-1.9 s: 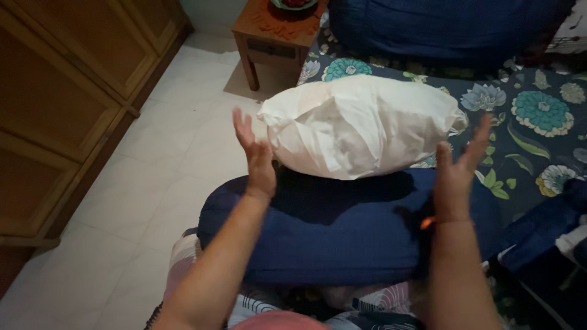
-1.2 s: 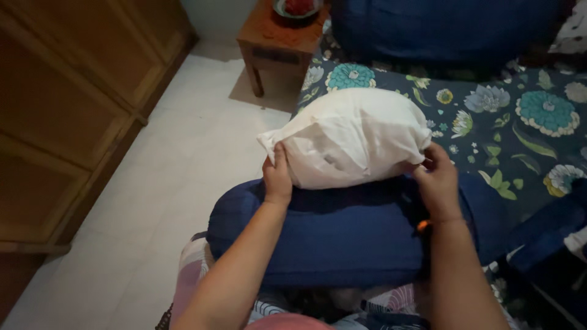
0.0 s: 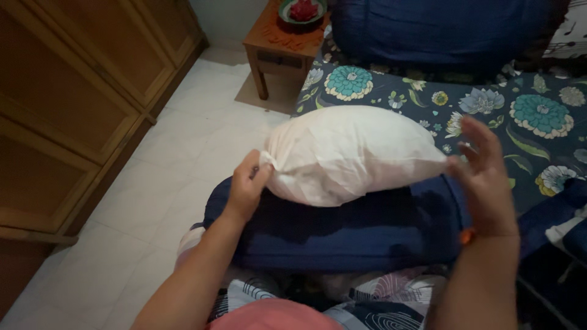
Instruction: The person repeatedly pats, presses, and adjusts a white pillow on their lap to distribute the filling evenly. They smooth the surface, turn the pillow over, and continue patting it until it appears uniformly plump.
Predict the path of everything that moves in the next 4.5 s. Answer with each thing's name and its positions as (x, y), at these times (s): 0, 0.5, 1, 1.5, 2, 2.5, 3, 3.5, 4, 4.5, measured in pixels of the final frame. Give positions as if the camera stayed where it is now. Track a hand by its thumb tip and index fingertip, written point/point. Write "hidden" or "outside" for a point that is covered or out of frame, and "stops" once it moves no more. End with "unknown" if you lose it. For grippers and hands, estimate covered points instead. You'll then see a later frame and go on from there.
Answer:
white square pillow: (349, 154) (332, 149) (344, 145) (342, 158) (345, 163) (347, 157) (345, 150) (344, 157) (344, 155) (347, 159)
left hand: (270, 166)/(268, 171) (254, 131)/(266, 138) (350, 119)/(352, 99) (356, 165)/(349, 149) (344, 170)/(341, 167) (350, 160)/(344, 157) (354, 125)/(354, 110) (347, 138)/(349, 125) (351, 127)/(353, 110) (350, 143)/(340, 148)
right hand: (441, 164)/(460, 127) (388, 158)/(386, 138) (356, 189)/(359, 148) (379, 133)/(374, 125) (344, 164)/(353, 171) (357, 151)/(356, 144) (369, 132)/(368, 132) (353, 136)/(356, 126) (356, 132)/(366, 114) (356, 146)/(362, 152)

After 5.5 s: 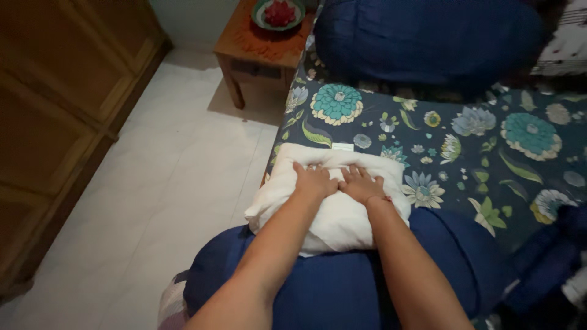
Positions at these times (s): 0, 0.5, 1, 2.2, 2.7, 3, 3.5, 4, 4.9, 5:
white square pillow: (332, 197) (327, 195) (334, 210) (324, 228) (304, 298) (299, 298) (302, 293) (302, 294) (304, 299) (304, 301)
left hand: (335, 180)/(325, 169) (331, 182)/(318, 162) (324, 228)/(322, 207) (367, 220)/(378, 157) (390, 270)/(376, 221) (394, 280)/(377, 228) (395, 293)/(382, 243) (374, 286)/(382, 245) stops
right hand: (340, 184)/(343, 168) (337, 193)/(340, 175) (339, 261)/(347, 201) (418, 242)/(394, 231) (403, 254)/(392, 232) (379, 261)/(364, 230) (377, 248)/(370, 227) (391, 237)/(380, 233) (387, 242)/(385, 245) (391, 243)/(389, 242)

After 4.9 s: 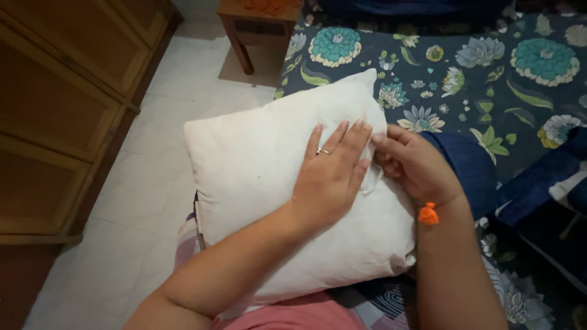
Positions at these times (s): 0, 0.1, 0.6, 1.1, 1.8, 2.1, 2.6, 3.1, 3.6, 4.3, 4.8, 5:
white square pillow: (298, 188) (298, 189) (298, 186) (297, 189) (316, 183) (318, 179) (320, 172) (317, 173) (317, 176) (316, 179) (313, 186) (313, 190)
left hand: (365, 162)/(366, 128) (363, 161)/(365, 127) (367, 170)/(370, 138) (374, 184)/(370, 147) (398, 125)/(368, 116) (396, 138)/(373, 125) (386, 113)/(376, 112) (387, 116)/(380, 114) (384, 114)/(372, 121) (379, 105)/(375, 112) (364, 76)/(353, 79) (368, 78)/(350, 81)
right hand: (377, 136)/(376, 141) (381, 137)/(380, 138) (383, 149)/(385, 143) (393, 133)/(387, 130) (404, 123)/(397, 110) (396, 116)/(393, 106) (385, 119)/(380, 113) (390, 117)/(386, 107) (388, 116)/(386, 104) (382, 119)/(382, 103) (378, 126)/(378, 109) (374, 127)/(374, 112)

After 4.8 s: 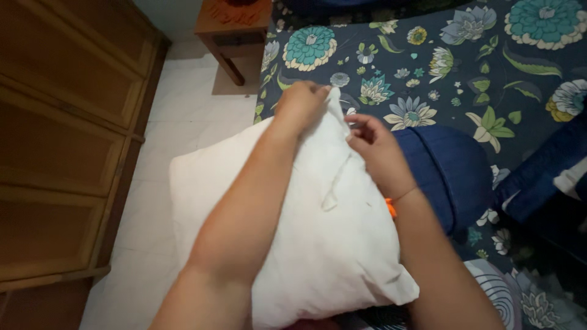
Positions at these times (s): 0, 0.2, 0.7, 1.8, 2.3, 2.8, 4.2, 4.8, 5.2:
white square pillow: (292, 213) (295, 215) (290, 212) (286, 223) (286, 225) (286, 225) (288, 227) (291, 229) (323, 224)
left hand: (328, 90)/(320, 94) (338, 89)/(322, 93) (339, 100)/(335, 97) (359, 119)/(350, 115) (357, 122)/(348, 117) (358, 125)/(353, 121) (359, 117)/(353, 118) (353, 82)/(343, 88) (216, 107)/(202, 105)
right hand: (348, 142)/(347, 124) (345, 142)/(343, 127) (350, 141)/(345, 126) (364, 122)/(363, 120) (363, 126)/(367, 121) (363, 130)/(369, 126) (364, 124)/(370, 122) (371, 119)/(370, 118) (453, 101)/(437, 107)

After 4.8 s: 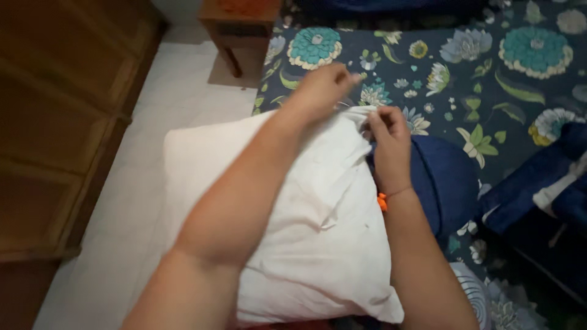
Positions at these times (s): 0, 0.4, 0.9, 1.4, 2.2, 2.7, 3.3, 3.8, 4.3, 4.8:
white square pillow: (284, 215) (316, 213) (318, 199) (321, 210) (310, 211) (322, 215) (325, 228) (319, 214) stops
left hand: (359, 77)/(348, 82) (221, 88)/(206, 85) (200, 74)/(216, 81) (251, 117)/(253, 109) (208, 73)/(154, 29) (328, 238)/(321, 187) (339, 248)/(330, 198) (241, 175)/(246, 163) (291, 245)/(297, 201) (244, 155)/(236, 130)
right hand: (373, 115)/(372, 114) (454, 103)/(438, 108) (469, 104)/(451, 117) (465, 109)/(452, 116) (454, 111)/(442, 120) (495, 118)/(499, 104) (440, 172)/(444, 149) (311, 183)/(313, 154) (319, 185)/(319, 158) (314, 188)/(314, 161)

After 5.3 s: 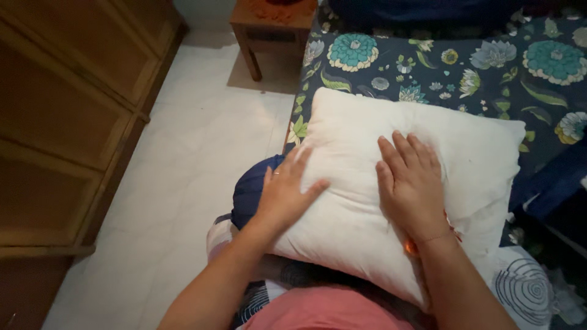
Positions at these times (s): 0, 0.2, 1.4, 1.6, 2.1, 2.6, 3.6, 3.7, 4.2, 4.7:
white square pillow: (394, 192) (395, 192) (392, 183) (395, 184) (389, 177) (399, 166) (376, 122) (376, 124) (385, 134) (401, 148)
left hand: (327, 184)/(307, 148) (326, 182)/(301, 145) (373, 186)/(368, 148) (372, 184)/(366, 146) (369, 178)/(363, 140) (366, 152)/(361, 120) (382, 165)/(366, 113) (378, 161)/(368, 115) (401, 181)/(393, 140) (300, 172)/(316, 154)
right hand: (381, 165)/(382, 140) (375, 174)/(377, 145) (474, 168)/(498, 142) (445, 176)/(458, 150) (477, 161)/(496, 131) (403, 292)/(395, 228) (436, 138)/(433, 118) (536, 107)/(525, 102) (491, 143)/(511, 117) (432, 204)/(412, 171)

